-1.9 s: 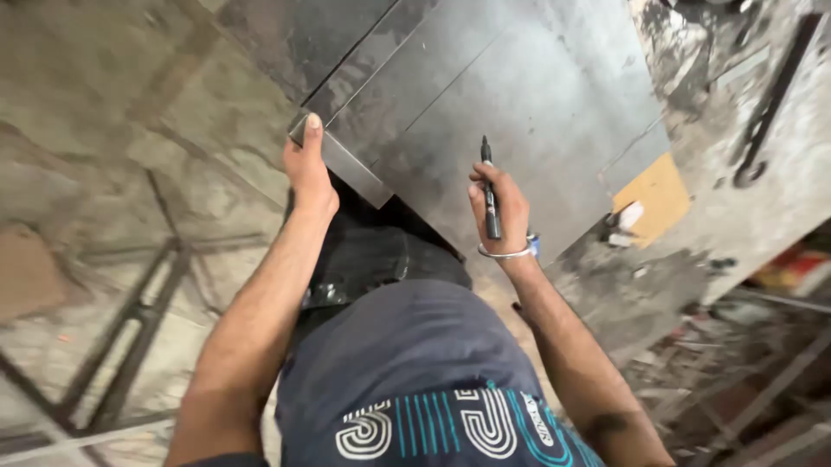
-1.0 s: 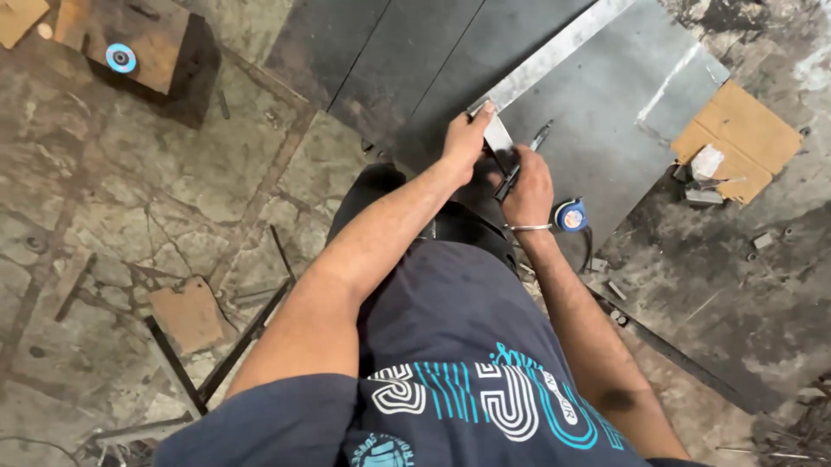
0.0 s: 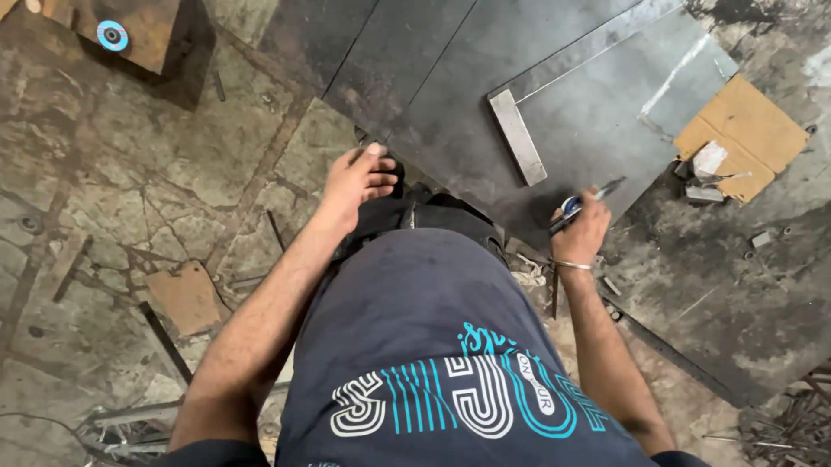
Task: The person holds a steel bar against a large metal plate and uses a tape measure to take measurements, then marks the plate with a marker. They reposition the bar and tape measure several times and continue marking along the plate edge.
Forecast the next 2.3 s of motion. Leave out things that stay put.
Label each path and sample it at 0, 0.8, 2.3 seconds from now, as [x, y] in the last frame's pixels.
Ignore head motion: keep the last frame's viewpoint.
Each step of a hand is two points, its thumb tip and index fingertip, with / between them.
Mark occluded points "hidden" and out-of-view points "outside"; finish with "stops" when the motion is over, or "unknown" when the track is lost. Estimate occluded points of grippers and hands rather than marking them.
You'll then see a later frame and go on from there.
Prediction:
black marker pen: [586, 206] [441, 47] outside
blue tape measure: [571, 209] [433, 18] hidden
left hand: [374, 150]/[383, 154] outside outside
right hand: [555, 213]/[575, 193] [432, 41]/[437, 18] outside

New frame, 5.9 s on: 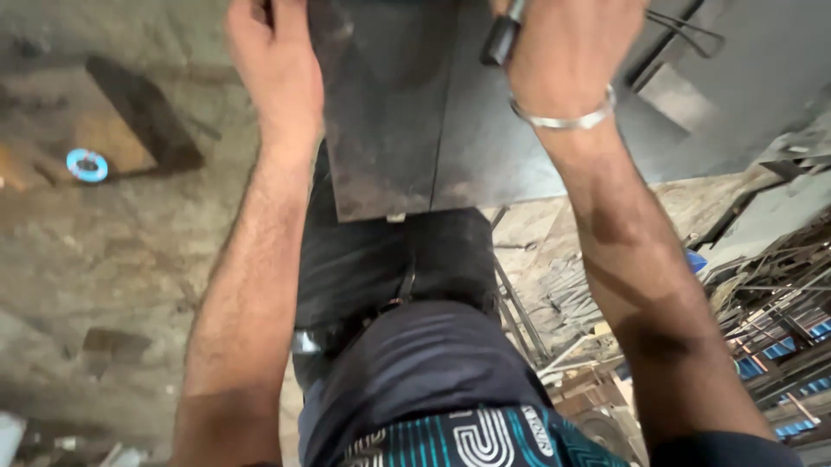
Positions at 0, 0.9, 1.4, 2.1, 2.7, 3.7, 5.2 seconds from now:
black marker pen: hidden [468, 200] [466, 203] [459, 202] [467, 303] [567, 254] [752, 49]
blue tape measure: hidden [464, 206] [463, 208] [462, 209] [452, 310] [563, 277] [522, 252]
left hand: outside/[289, 3] [336, 202]/[337, 213] [333, 201]/[340, 202] [331, 196]/[336, 202] [411, 292]/[405, 282] [488, 246]/[484, 231] [485, 247]/[475, 243]

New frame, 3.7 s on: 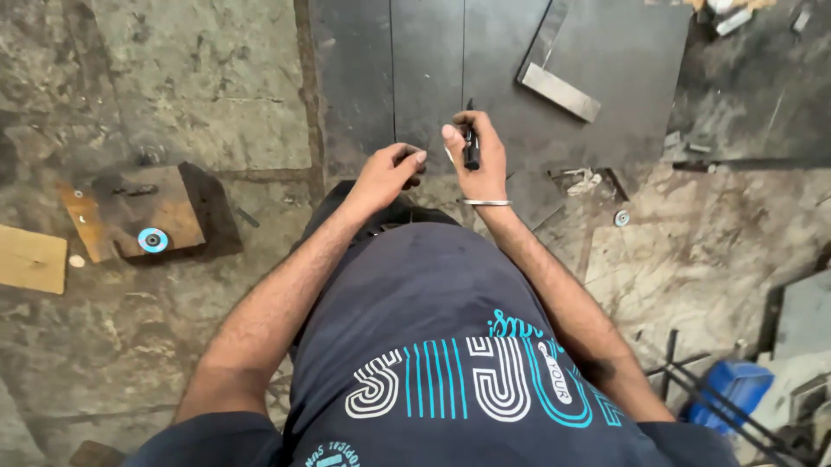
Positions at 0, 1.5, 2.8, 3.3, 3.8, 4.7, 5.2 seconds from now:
black marker pen: [470, 136] [572, 36] [572, 36] [572, 36] [572, 36] hidden hidden
blue tape measure: [461, 135] [439, 141] [464, 37] [413, 51] [416, 56] [414, 95] [413, 116]
left hand: [421, 153]/[423, 157] [414, 142]/[409, 146] [310, 44]/[315, 55] [312, 50]/[316, 60] [312, 55]/[306, 77] [315, 99]/[311, 120] [317, 121]/[311, 141]
right hand: [445, 129]/[459, 120] [436, 144]/[430, 120] [466, 42]/[480, 38] unknown

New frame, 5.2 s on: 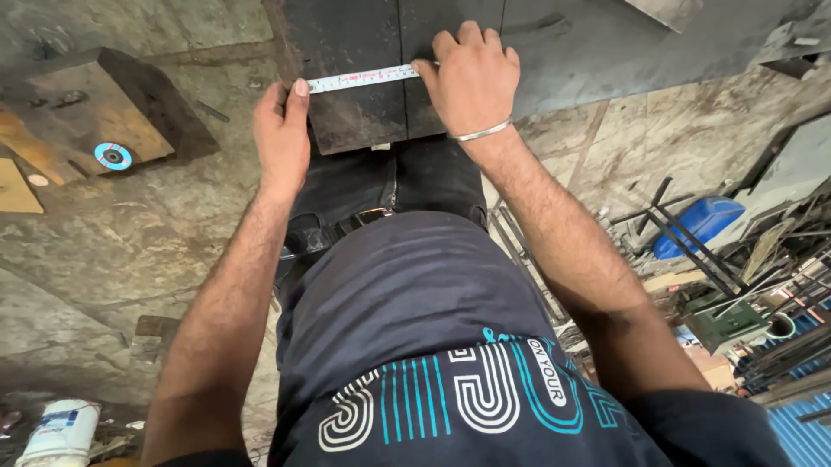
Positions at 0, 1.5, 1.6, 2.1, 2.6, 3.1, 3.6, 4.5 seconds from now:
blue tape measure: [439, 69] [436, 66] [437, 65] [437, 65] [436, 66] [435, 62] [431, 63] [424, 86]
left hand: [301, 84]/[297, 109] [304, 84]/[309, 88] [304, 84]/[308, 87] [303, 84]/[307, 90] [303, 86]/[307, 91] [303, 83]/[307, 90] [302, 86]/[308, 88] [305, 117]/[299, 114]
right hand: [418, 66]/[444, 58] [420, 65]/[447, 52] [419, 66]/[446, 52] [415, 68]/[445, 52] [414, 69]/[444, 54] [415, 67]/[444, 51] [414, 70]/[443, 54] [423, 109]/[442, 89]

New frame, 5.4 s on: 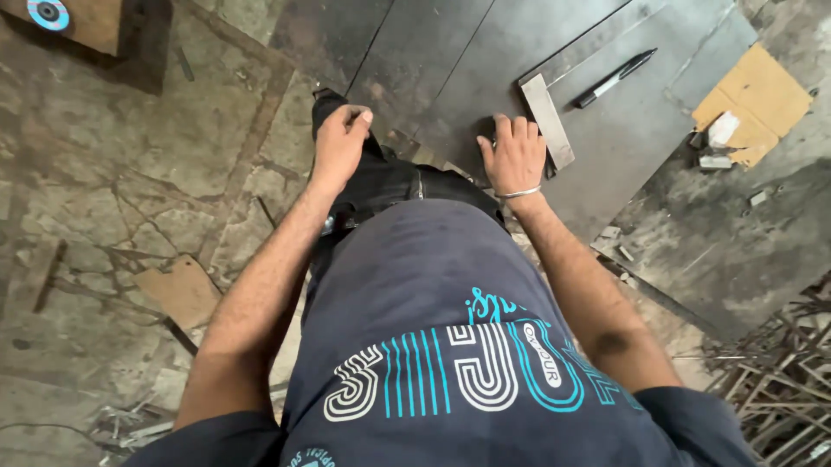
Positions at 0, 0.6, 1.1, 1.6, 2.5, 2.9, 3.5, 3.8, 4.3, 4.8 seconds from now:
steel L-shaped try square: [561, 65] [549, 64] [420, 56] [350, 62] [336, 71] [328, 71] [337, 74] stops
left hand: [368, 115]/[367, 114] [385, 128]/[385, 129] [403, 107]/[409, 115] [360, 110]/[350, 117] [352, 118]/[353, 112] [356, 116]/[358, 109] [363, 116]/[365, 111] stops
right hand: [478, 143]/[497, 119] [532, 134]/[557, 125] [460, 141]/[484, 122] [391, 145]/[410, 129] [374, 159]/[386, 135] [376, 153]/[384, 123] [396, 48]/[402, 16] [398, 51]/[406, 19] [399, 54]/[409, 21] [401, 53]/[414, 26]

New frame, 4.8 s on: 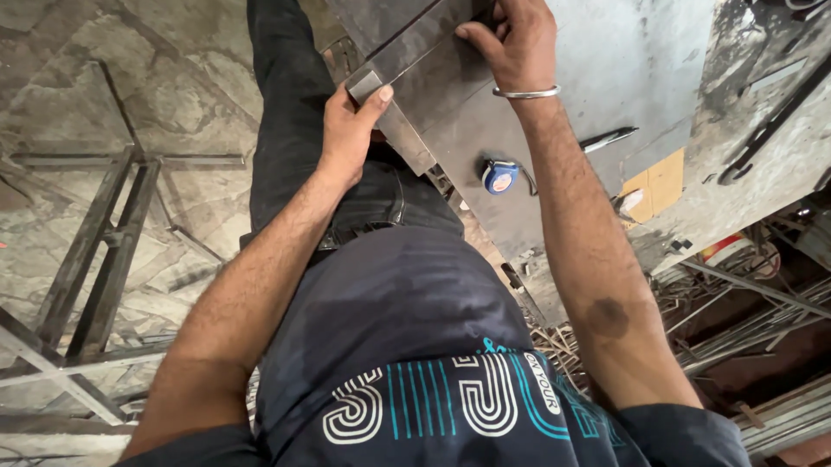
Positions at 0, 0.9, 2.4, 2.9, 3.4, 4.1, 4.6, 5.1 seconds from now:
steel L-shaped try square: [403, 51] [414, 46] [435, 40] [425, 41] [412, 47] stops
right hand: [461, 32]/[495, 12] [478, 24]/outside [491, 19]/outside [486, 19]/outside [484, 15]/outside [490, 15]/outside [490, 12]/outside [489, 12]/outside

